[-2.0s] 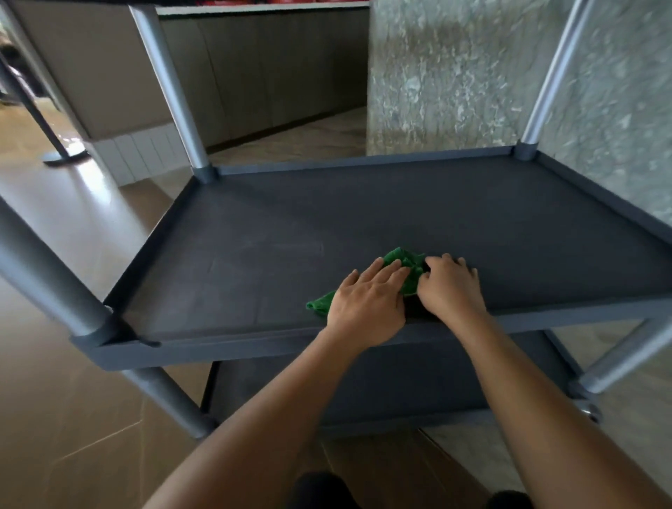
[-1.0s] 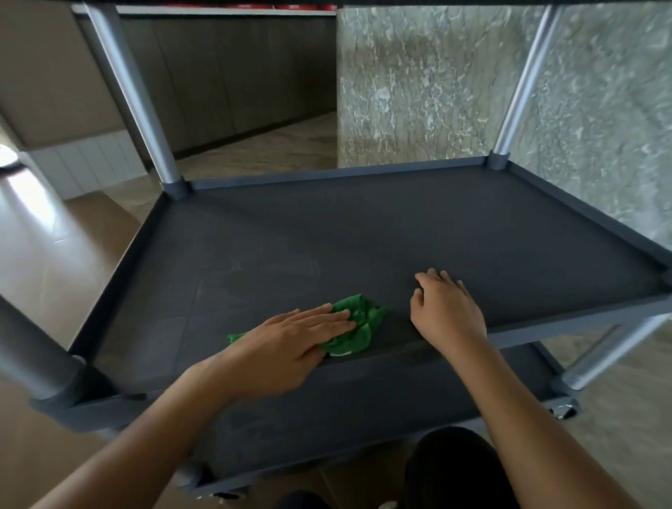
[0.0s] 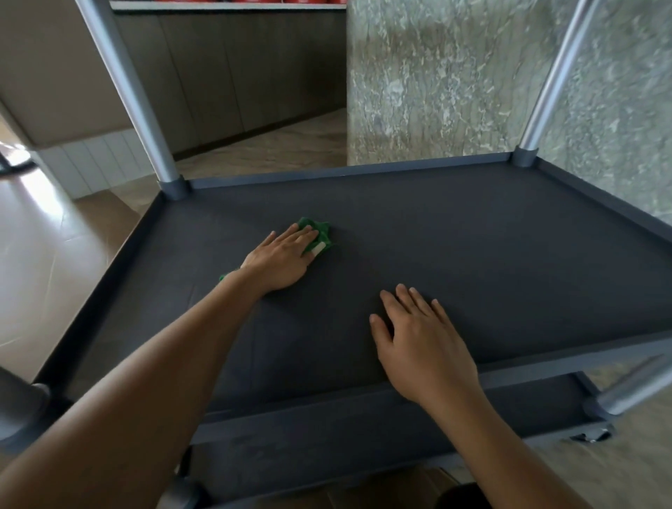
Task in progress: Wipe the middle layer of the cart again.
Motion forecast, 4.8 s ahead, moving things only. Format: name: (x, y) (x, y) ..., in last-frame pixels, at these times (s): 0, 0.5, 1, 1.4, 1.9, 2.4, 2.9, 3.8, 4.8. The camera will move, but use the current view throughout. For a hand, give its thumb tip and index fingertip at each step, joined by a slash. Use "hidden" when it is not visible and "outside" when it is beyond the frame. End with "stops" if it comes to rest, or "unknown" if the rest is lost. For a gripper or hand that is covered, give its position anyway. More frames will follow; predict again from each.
green cleaning cloth: (298, 246) (292, 353) (274, 242) (282, 279) (256, 335) (244, 249) (263, 271) (257, 233) (240, 242)
left hand: (315, 251)/(317, 230) (310, 370)/(338, 333) (283, 241)/(286, 221) (292, 288)/(304, 260) (269, 350)/(287, 301) (245, 251)/(250, 228) (273, 277)/(286, 249) (267, 236)/(272, 216) (245, 245)/(248, 225)
right hand: (374, 312)/(384, 280) (378, 314)/(384, 280) (377, 319)/(383, 281) (374, 316)/(381, 280) (293, 322)/(312, 281) (289, 339)/(314, 284) (288, 338)/(315, 285) (283, 345)/(314, 284) (271, 361)/(313, 283)

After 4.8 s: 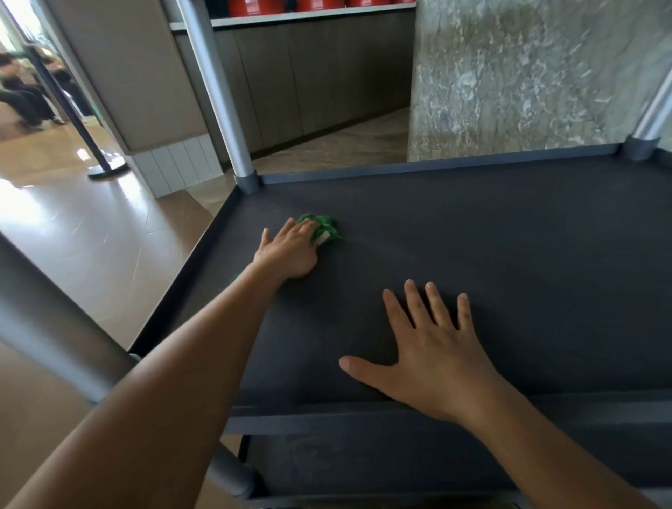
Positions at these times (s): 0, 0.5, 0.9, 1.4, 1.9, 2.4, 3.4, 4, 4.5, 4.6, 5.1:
green cleaning cloth: (308, 235) (288, 316) (280, 307) (269, 241) (253, 328) (220, 256) (391, 313) (400, 310) (391, 312) (397, 307) (403, 305)
left hand: (313, 239)/(315, 219) (318, 318)/(314, 280) (292, 306)/(294, 270) (280, 251)/(276, 226) (261, 336)/(254, 296) (224, 279)/(222, 250) (384, 288)/(404, 254) (365, 273)/(385, 247) (398, 283)/(385, 260) (374, 300)/(356, 254) (338, 258)/(337, 221)
right hand: (348, 357)/(387, 279) (347, 354)/(385, 278) (351, 358)/(388, 281) (351, 357)/(388, 281) (352, 363)/(386, 285) (350, 359)/(386, 283) (405, 294)/(425, 259) (436, 290)/(420, 281) (415, 291)/(391, 250) (450, 283)/(428, 239) (454, 277)/(461, 247)

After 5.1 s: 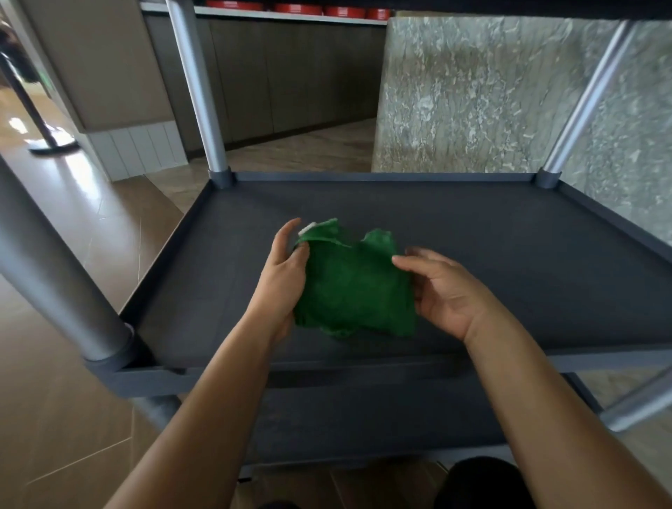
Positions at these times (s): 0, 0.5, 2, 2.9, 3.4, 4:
green cleaning cloth: (354, 283) (369, 283) (548, 233) (562, 224) (564, 222) (513, 219)
left hand: (305, 244)/(306, 214) (327, 259)/(358, 234) (532, 228)/(518, 185) (538, 195)/(520, 183) (477, 240)/(458, 229) (484, 240)/(459, 232)
right hand: (392, 263)/(401, 242) (416, 270)/(402, 235) (583, 212)/(562, 209) (525, 227)/(538, 204) (539, 213)/(548, 203) (483, 212)/(492, 203)

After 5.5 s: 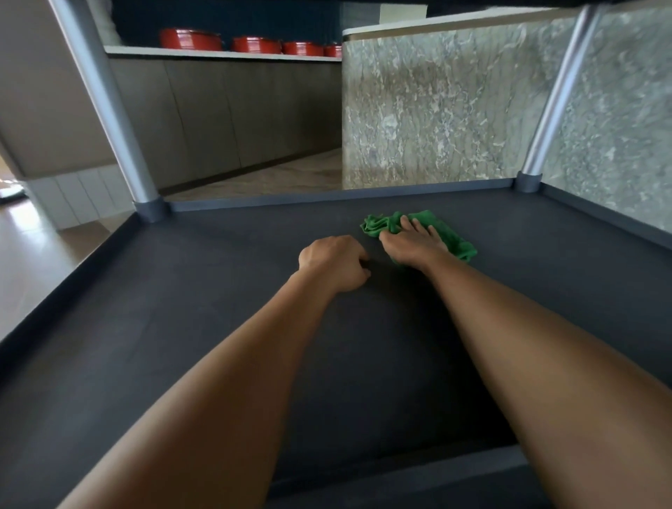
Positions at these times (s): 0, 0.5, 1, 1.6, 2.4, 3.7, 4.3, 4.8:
green cleaning cloth: (420, 235) (386, 229) (342, 222) (278, 230) (180, 250) (406, 196) (639, 191) outside
left hand: (366, 265)/(369, 257) (327, 274)/(357, 265) (243, 244)/(261, 233) (195, 251)/(208, 231) (142, 269)/(158, 259) (415, 201)/(403, 173) (633, 196)/(654, 183) outside
right hand: (384, 232)/(395, 220) (350, 216)/(370, 211) (307, 211)/(326, 206) (239, 218)/(259, 214) (136, 236)/(149, 254) (415, 149)/(381, 163) (637, 154)/(601, 164) (668, 151)/(650, 165)

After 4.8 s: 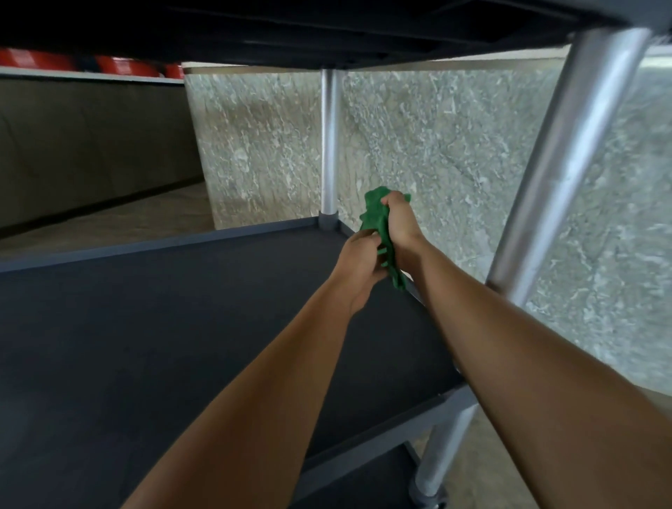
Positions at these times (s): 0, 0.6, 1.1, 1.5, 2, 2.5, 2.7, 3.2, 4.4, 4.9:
green cleaning cloth: (382, 231) (349, 282) (303, 297) (258, 310) (168, 331) (87, 354) (89, 351) (10, 364) outside outside
left hand: (374, 245)/(392, 236) (307, 285)/(314, 287) (253, 297)/(265, 298) (198, 315)/(215, 318) (74, 345)/(104, 335) outside/(18, 368) outside/(18, 364) outside outside unknown
right hand: (376, 204)/(364, 216) (312, 277)/(316, 267) (266, 292)/(281, 279) (220, 304)/(242, 289) (122, 329)/(159, 311) (45, 351)/(85, 333) (50, 348)/(99, 327) outside/(3, 341) outside unknown

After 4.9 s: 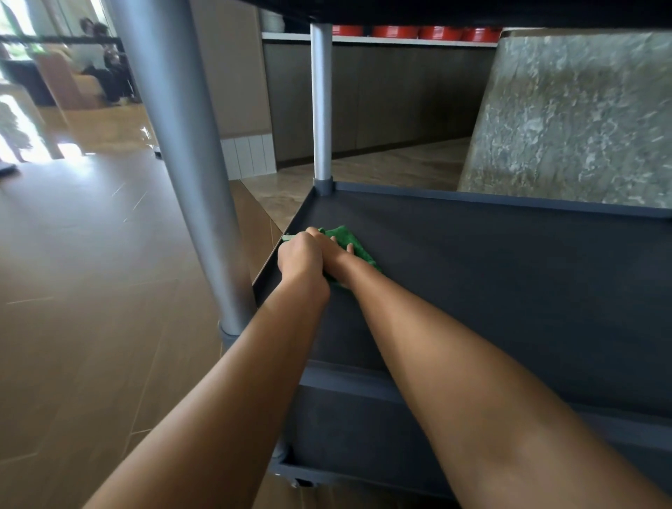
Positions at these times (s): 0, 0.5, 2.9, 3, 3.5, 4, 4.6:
green cleaning cloth: (348, 244) (328, 238) outside outside outside outside (582, 308)

